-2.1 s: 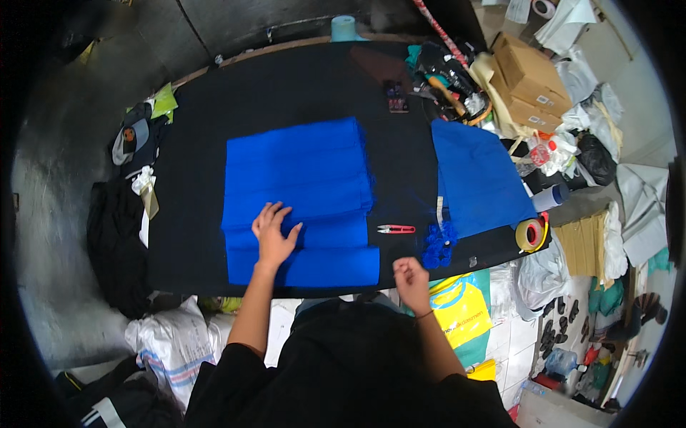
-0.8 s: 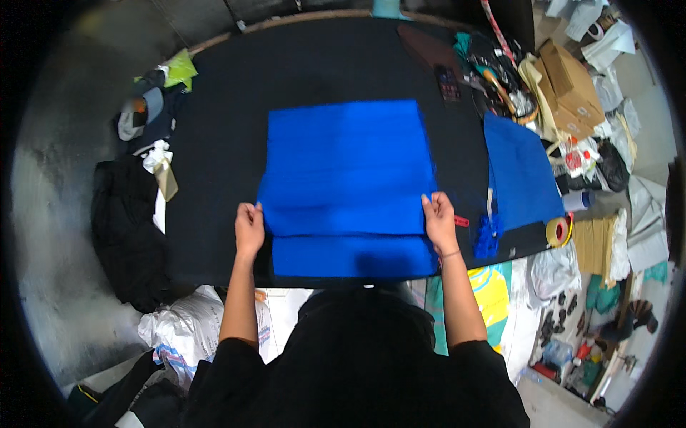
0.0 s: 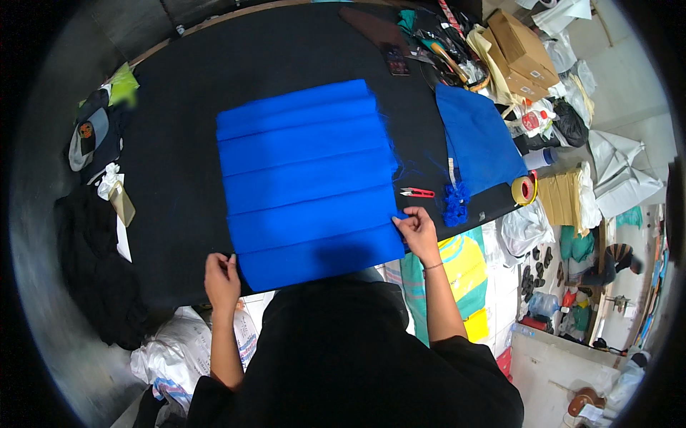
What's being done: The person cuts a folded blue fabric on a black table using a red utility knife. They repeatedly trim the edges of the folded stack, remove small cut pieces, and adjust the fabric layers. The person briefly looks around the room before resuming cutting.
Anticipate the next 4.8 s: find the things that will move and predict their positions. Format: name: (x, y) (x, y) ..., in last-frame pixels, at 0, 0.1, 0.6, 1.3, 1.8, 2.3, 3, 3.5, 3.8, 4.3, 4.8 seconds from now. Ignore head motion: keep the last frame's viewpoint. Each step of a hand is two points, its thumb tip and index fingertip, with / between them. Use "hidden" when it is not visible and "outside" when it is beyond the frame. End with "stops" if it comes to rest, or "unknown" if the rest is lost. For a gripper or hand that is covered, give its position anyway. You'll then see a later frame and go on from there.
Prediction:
red thread snips: (418, 193) (418, 193) (418, 193) (405, 193) (397, 187) (420, 175) (401, 155) (393, 150) (398, 152) (420, 156) (420, 156)
left hand: (230, 256)/(224, 261) (234, 249)/(228, 252) (395, 231)/(390, 216) (402, 228)/(400, 216) (404, 228)/(402, 212) (400, 200)/(394, 184) (401, 189)/(399, 181) (407, 192)/(408, 177) (410, 196)/(412, 178) (377, 196)/(380, 172) (354, 199)/(337, 173)
right hand: (396, 220)/(405, 214) (394, 212)/(406, 204) (399, 214)/(404, 203) (406, 198)/(407, 190) (399, 192)/(397, 184) (416, 180)/(419, 171) (400, 159)/(402, 150) (394, 154)/(393, 147) (397, 158)/(396, 146) (398, 174)/(392, 169) (458, 170)/(452, 168)

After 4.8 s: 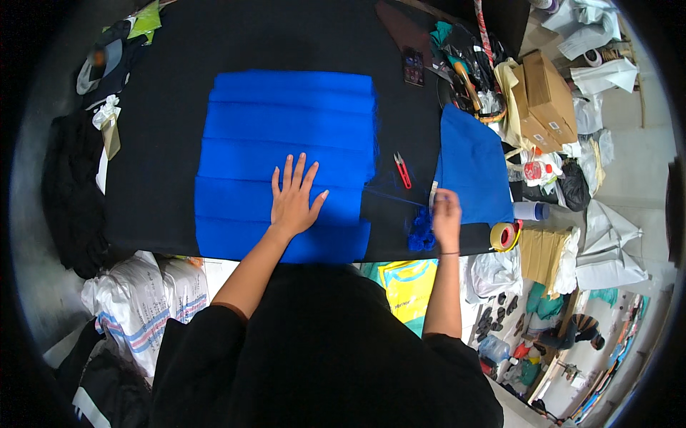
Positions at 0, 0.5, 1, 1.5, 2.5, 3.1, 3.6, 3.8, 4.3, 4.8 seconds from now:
right hand: (440, 196)/(435, 192) (356, 232)/(369, 235) (392, 200)/(381, 208) (388, 229)/(401, 241) (400, 194)/(393, 202) (396, 193)/(393, 199) (381, 204)/(380, 206) (445, 182)/(443, 187) (427, 180)/(425, 184) (380, 198)/(377, 196)

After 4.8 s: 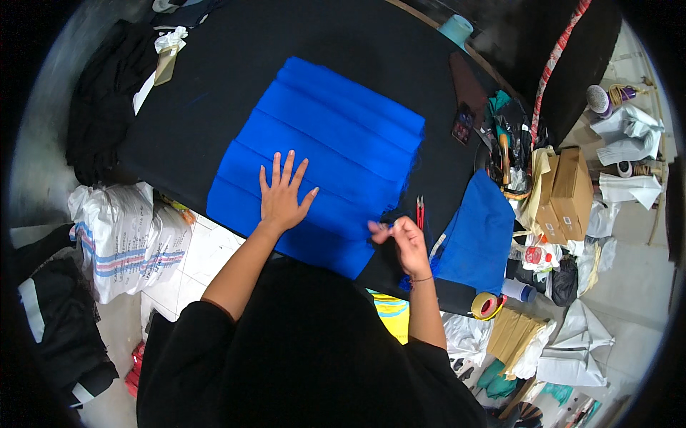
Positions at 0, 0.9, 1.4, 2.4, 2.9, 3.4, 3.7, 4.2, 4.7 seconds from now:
right hand: (393, 230)/(391, 228) (464, 250)/(462, 249) (403, 218)/(397, 224) (443, 232)/(441, 239) (409, 273)/(416, 268) (429, 216)/(425, 227) (473, 238)/(466, 245) (403, 255)/(410, 251) (433, 216)/(431, 228)

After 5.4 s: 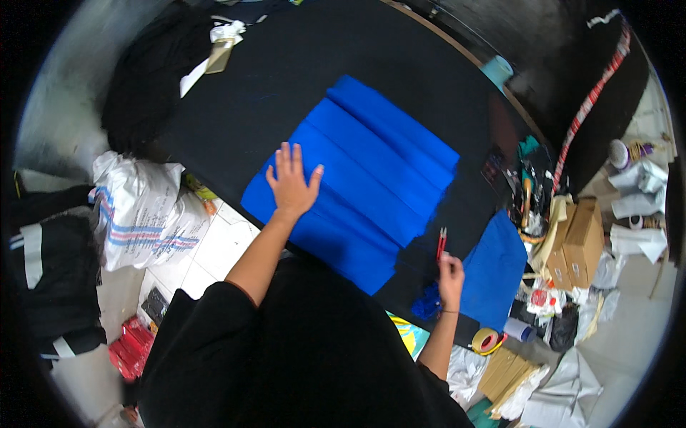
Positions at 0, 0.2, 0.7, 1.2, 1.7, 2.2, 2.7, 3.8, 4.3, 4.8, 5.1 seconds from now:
left hand: (318, 168)/(293, 145) (285, 151)/(275, 145) (281, 150)/(278, 153) (299, 165)/(295, 165) (289, 160)/(281, 148) (309, 185)/(295, 167) (307, 183)/(291, 165) (270, 169)/(266, 170) (271, 171)/(266, 171) (255, 165)/(253, 170) (270, 163)/(261, 154)
right hand: (441, 257)/(443, 260) (404, 263)/(415, 261) (396, 233)/(399, 241) (385, 232)/(392, 240) (389, 233)/(395, 243) (429, 245)/(427, 254) (451, 263)/(448, 272) (409, 258)/(412, 257) (397, 242)/(397, 250) (376, 248)/(384, 253) (377, 247)/(384, 254)

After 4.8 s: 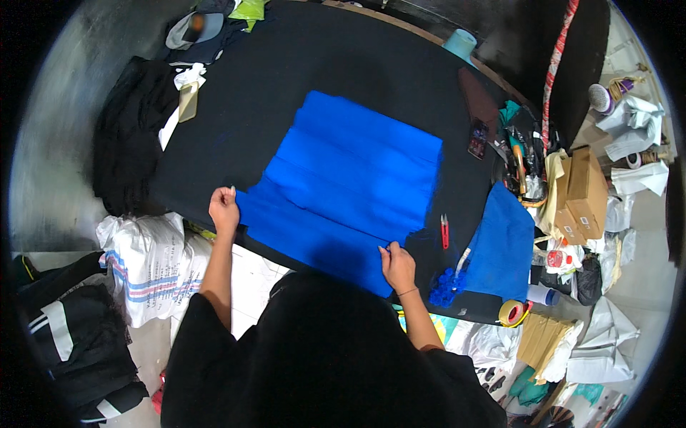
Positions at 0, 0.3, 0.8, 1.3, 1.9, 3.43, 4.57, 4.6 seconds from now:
clump of blue threads: (447, 287) (447, 287) (447, 287) (447, 287) (447, 287) (446, 288) (433, 288) (428, 295)
left hand: (253, 196)/(252, 200) (266, 191)/(256, 184) (314, 199)/(291, 174) stops
right hand: (385, 251)/(394, 254) (386, 250)/(395, 255) (454, 255)/(451, 264) (534, 300)/(525, 303) (503, 349)/(507, 346) (444, 278)/(459, 268) (427, 294)/(428, 286) (424, 299)/(425, 291)

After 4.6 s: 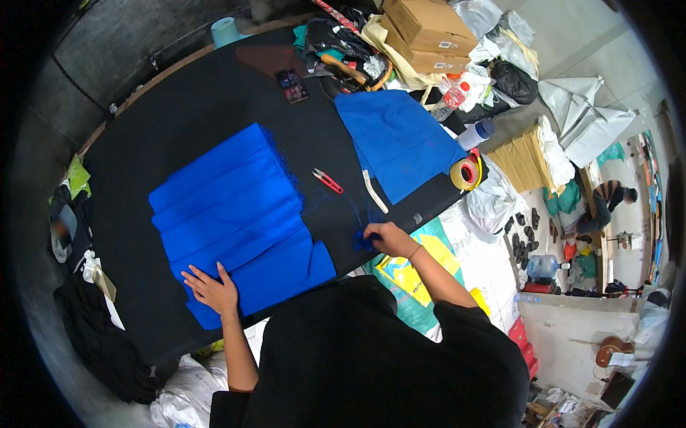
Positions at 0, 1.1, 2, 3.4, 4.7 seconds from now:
red thread snips: (328, 181) (328, 181) (328, 181) (316, 217) (317, 226)
clump of blue threads: (367, 239) (370, 208) (367, 201) stops
right hand: (375, 241)/(368, 235) (379, 201)/(378, 194) (426, 145)/(418, 146) (309, 214)/(318, 222) (306, 221)/(319, 230)

